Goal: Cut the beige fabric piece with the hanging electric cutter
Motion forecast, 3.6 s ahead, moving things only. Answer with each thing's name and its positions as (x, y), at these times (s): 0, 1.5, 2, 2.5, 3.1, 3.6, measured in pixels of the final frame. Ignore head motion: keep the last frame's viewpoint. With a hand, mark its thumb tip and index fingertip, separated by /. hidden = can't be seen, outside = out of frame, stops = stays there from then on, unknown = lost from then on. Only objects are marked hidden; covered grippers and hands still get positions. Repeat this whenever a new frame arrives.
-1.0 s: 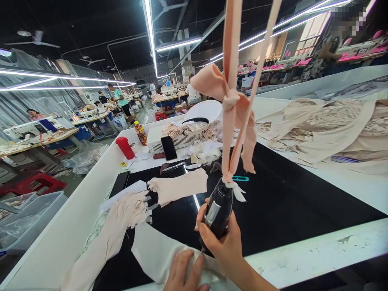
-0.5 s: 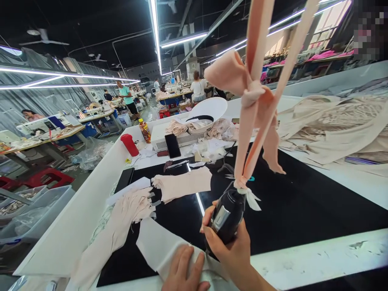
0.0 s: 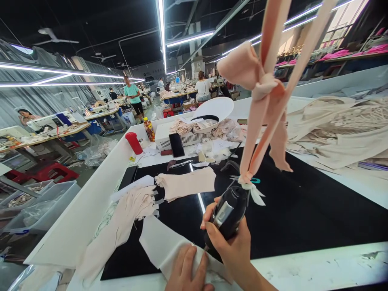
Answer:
black electric cutter: (229, 213) (211, 205) (222, 203) (234, 200) (235, 212) (237, 212)
beige fabric piece: (175, 251) hidden (157, 236) (179, 238) (174, 249) (175, 247)
right hand: (206, 218)/(216, 206) (192, 209)/(203, 196) unknown

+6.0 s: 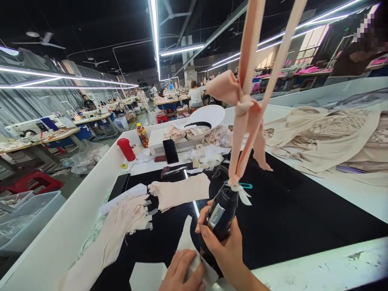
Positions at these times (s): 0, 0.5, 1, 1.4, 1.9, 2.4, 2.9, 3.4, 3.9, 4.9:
black electric cutter: (220, 215) (216, 210) (223, 220) (226, 219) (224, 218) (222, 217) (216, 214) (210, 214) (212, 212) (209, 210)
beige fabric piece: (177, 268) (188, 270) (202, 273) (198, 272) (202, 273) (203, 272) (203, 272) (201, 270) stops
right hand: (199, 220)/(209, 208) (196, 216)/(205, 207) (202, 227)/(210, 212) (202, 225)/(210, 216) (201, 224)/(209, 212) (201, 220)/(210, 210) (197, 218)/(206, 207) (193, 219)/(203, 207) (193, 220)/(202, 207) (193, 214)/(201, 206)

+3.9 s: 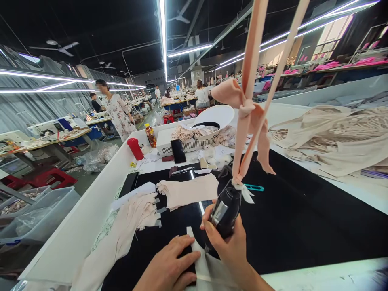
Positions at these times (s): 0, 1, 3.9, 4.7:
black electric cutter: (226, 211) (223, 208) (259, 179) (259, 179)
beige fabric piece: (209, 271) (209, 270) (188, 224) (193, 191)
left hand: (194, 276)/(199, 254) (196, 279)/(201, 256) (157, 228)/(162, 231) (163, 230)/(171, 222)
right hand: (203, 219)/(213, 207) (202, 213)/(211, 206) (204, 215)/(211, 214) (202, 210)/(197, 212)

